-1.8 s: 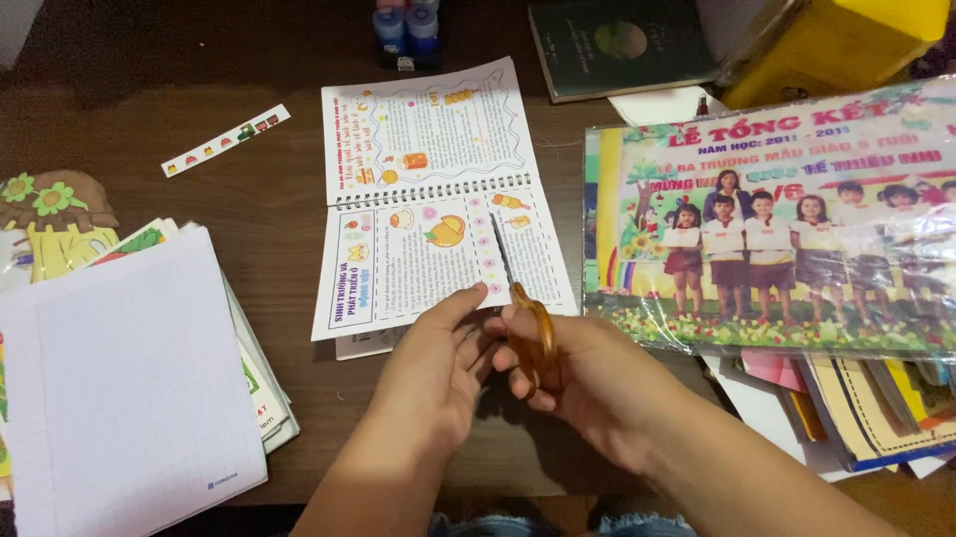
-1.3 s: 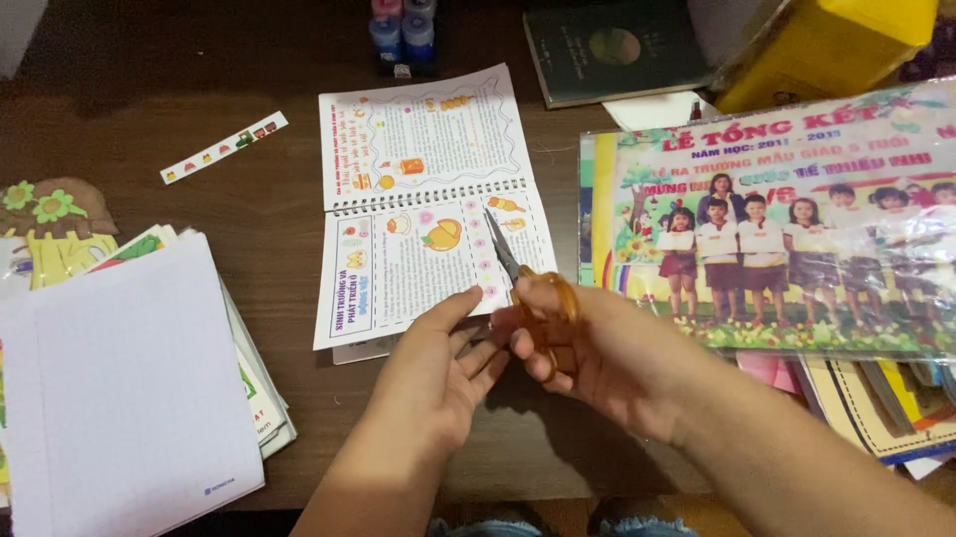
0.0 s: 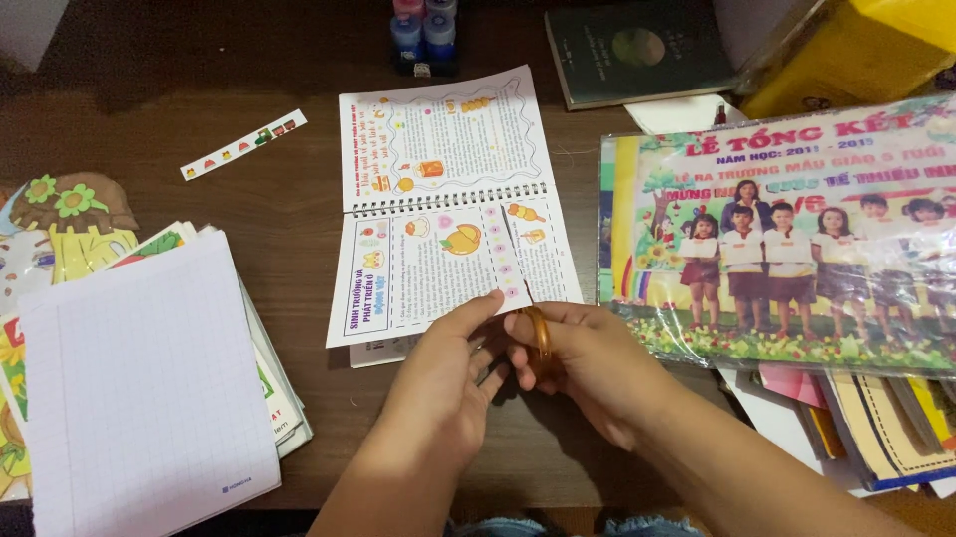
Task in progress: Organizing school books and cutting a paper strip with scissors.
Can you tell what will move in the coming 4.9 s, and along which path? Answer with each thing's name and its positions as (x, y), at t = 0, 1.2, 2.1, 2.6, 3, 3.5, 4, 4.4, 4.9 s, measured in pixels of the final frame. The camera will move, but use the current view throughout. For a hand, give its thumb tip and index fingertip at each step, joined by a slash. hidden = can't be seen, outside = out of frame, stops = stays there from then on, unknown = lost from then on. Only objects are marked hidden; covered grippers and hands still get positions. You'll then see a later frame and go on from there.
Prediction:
orange-handled scissors: (535, 310) (539, 300) (565, 405) (562, 401) (554, 406) (551, 406) (550, 407) (546, 396) (544, 388)
left hand: (490, 302)/(505, 302) (490, 298)/(501, 305) (474, 307)/(454, 289) (495, 306)/(497, 303) (492, 308)/(498, 308) (493, 309)/(498, 310) (492, 312)/(496, 303) (493, 311)/(498, 309) (493, 308)/(499, 310)
right hand: (517, 322)/(506, 336) (524, 314)/(515, 324) (574, 438)/(532, 441) (559, 443)/(530, 439) (552, 455)/(526, 446) (548, 460)/(525, 449) (544, 460)/(527, 454) (544, 437)/(518, 437) (534, 428)/(516, 430)

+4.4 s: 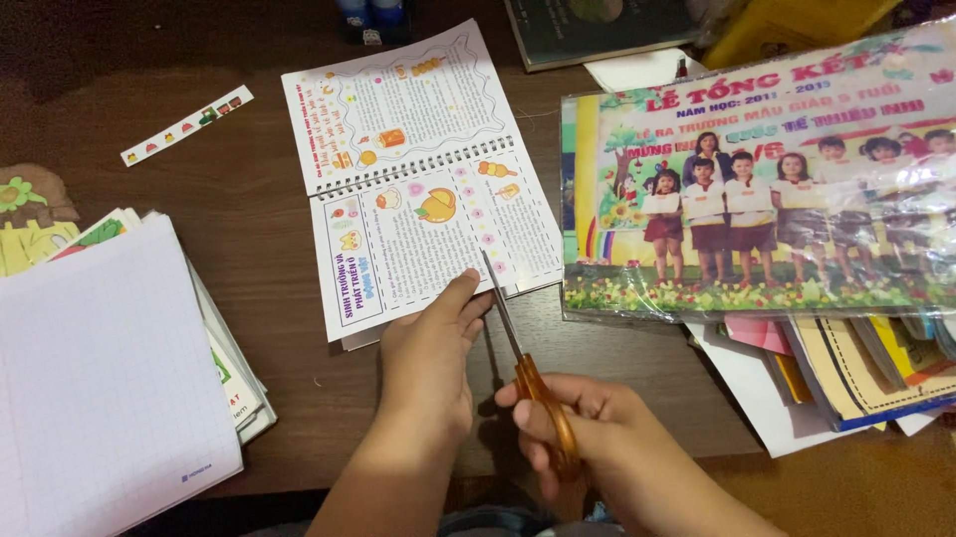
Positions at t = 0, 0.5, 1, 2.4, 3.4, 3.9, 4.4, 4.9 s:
orange-handled scissors: (526, 365) (523, 358) (516, 333) (509, 282) (508, 263) stops
left hand: (466, 283)/(473, 281) (466, 280)/(474, 283) (467, 278)/(476, 281) (471, 269)/(477, 268) (485, 244)/(478, 266) (486, 238)/(464, 263) (486, 238)/(471, 261) (490, 239)/(474, 267)
right hand: (526, 406)/(500, 409) (515, 398)/(498, 402) (512, 380)/(493, 378) (507, 317)/(503, 338) (497, 294)/(503, 323) (491, 299)/(503, 322) stops

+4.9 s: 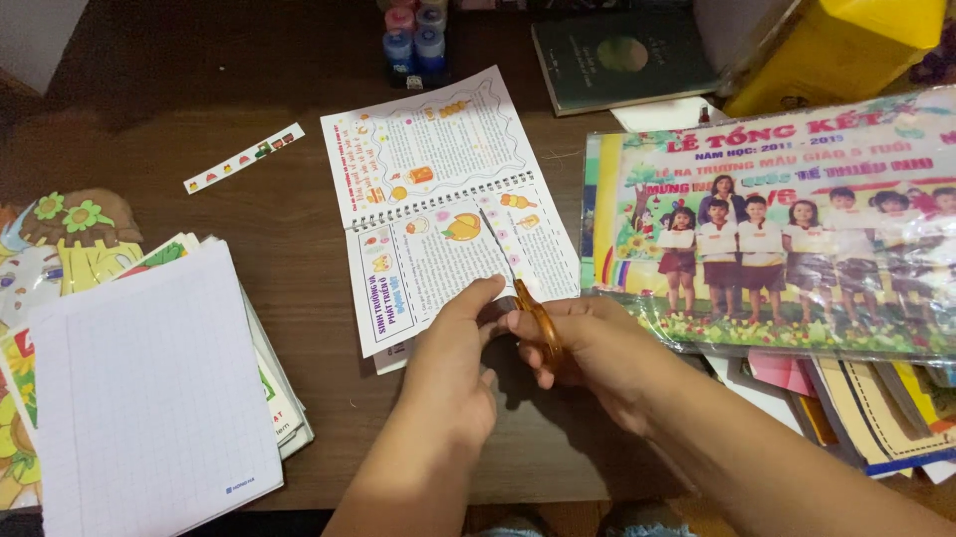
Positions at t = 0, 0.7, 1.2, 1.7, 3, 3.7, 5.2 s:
orange-handled scissors: (521, 289) (525, 272) (534, 254) (520, 279) (521, 276) (522, 282) (572, 330)
left hand: (509, 266)/(493, 292) (487, 276)/(501, 286) (492, 271)/(494, 279) (480, 264)/(488, 276) (484, 277)/(500, 286) (483, 277)/(499, 287) (469, 291)/(478, 292)
right hand: (506, 318)/(520, 344) (535, 258)/(509, 322) (539, 231)/(517, 298) (531, 272)/(502, 309) (526, 291)/(500, 313) (505, 300)/(504, 321) (587, 329)/(555, 380)

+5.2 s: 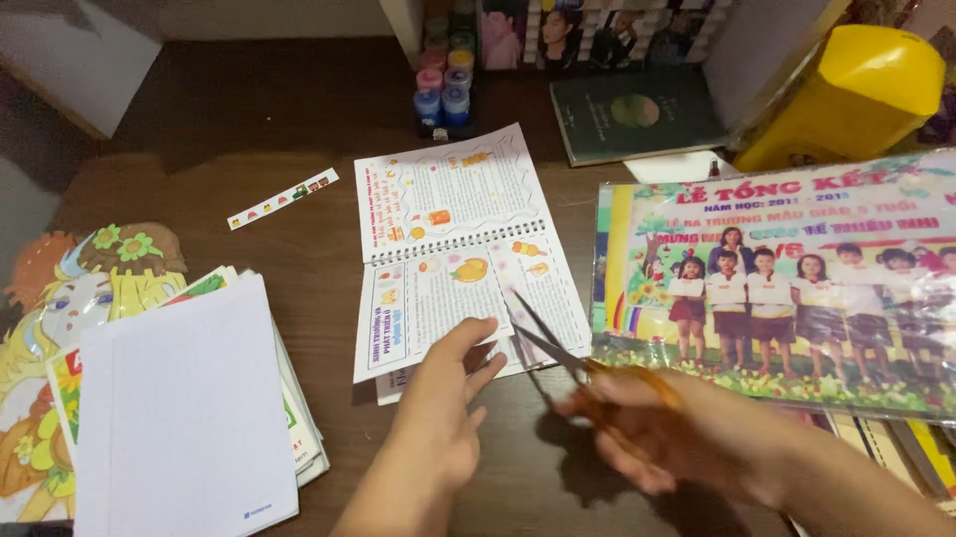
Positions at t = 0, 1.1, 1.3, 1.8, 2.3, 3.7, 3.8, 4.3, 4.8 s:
orange-handled scissors: (583, 368) (584, 263) (587, 250) (580, 247) (582, 252) (574, 242) stops
open illustrated spiral notebook: (457, 246) (465, 246) (474, 234) (475, 227) (477, 227) (470, 231) (468, 233) stops
paper strip with pink flowers: (512, 291) (491, 325) (491, 320) (491, 319) (495, 319) (490, 323) stops
left hand: (482, 325)/(491, 326) (476, 364)/(478, 374) (473, 361)/(470, 374) (476, 359)/(474, 376) (480, 360)/(479, 378) (477, 360)/(470, 370) stops
right hand: (597, 369)/(565, 418) (606, 247)/(586, 295) (607, 233)/(593, 286) (611, 239)/(593, 276) (615, 242)/(595, 277) (600, 226)/(588, 272) (596, 232)/(582, 277) stops

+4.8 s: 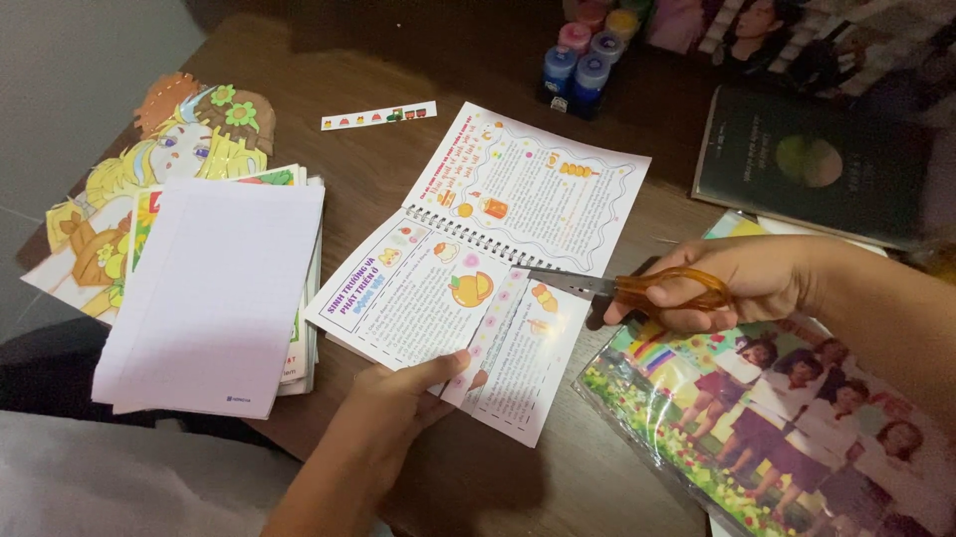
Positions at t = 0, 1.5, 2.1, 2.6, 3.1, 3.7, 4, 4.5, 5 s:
orange-handled scissors: (617, 289) (527, 230) (605, 110) outside outside outside outside outside (952, 76)
open illustrated spiral notebook: (491, 248) (498, 269) stops
paper strip with pink flowers: (488, 334) (473, 379) (377, 164) (465, 64) outside outside outside outside hidden
left hand: (452, 362)/(452, 368) (442, 433)/(443, 411) (289, 199)/(305, 175) (363, 75)/(366, 29) (367, 22)/(392, 22) (452, 31)/(469, 43) outside outside unknown
right hand: (650, 290)/(617, 323) (554, 256)/(558, 215) (557, 127)/(558, 135) (576, 75)/(633, 2) outside outside outside outside (931, 191)/(753, 144)

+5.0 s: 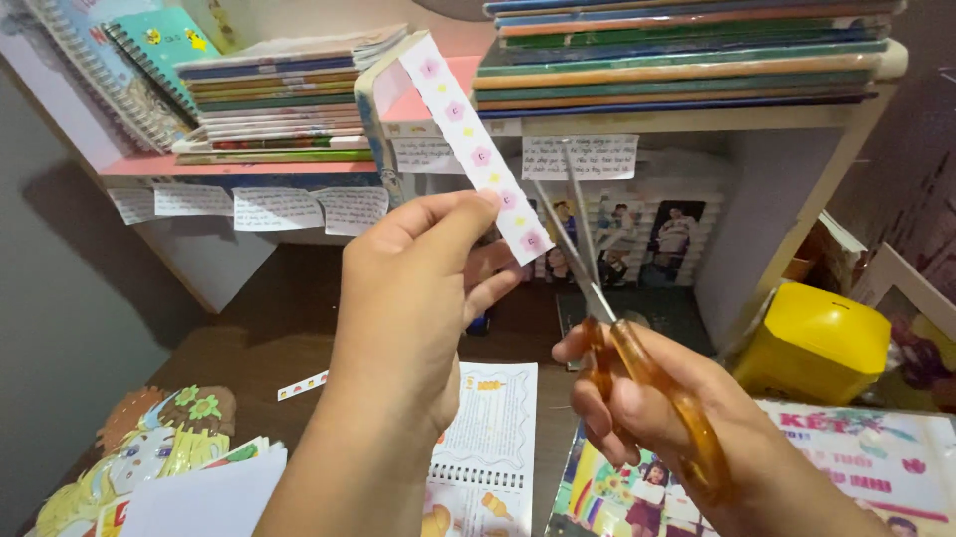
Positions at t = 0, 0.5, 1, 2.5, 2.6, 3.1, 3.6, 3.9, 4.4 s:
paper strip with pink flowers: (476, 149) (491, 163) stops
right hand: (612, 379)/(561, 357) (613, 374)/(563, 366) (599, 386)/(566, 373) (601, 395)/(567, 379) (604, 393)/(565, 378) (604, 394)/(569, 379) (601, 393)/(567, 377) (601, 390)/(568, 376) (599, 398)/(567, 379)

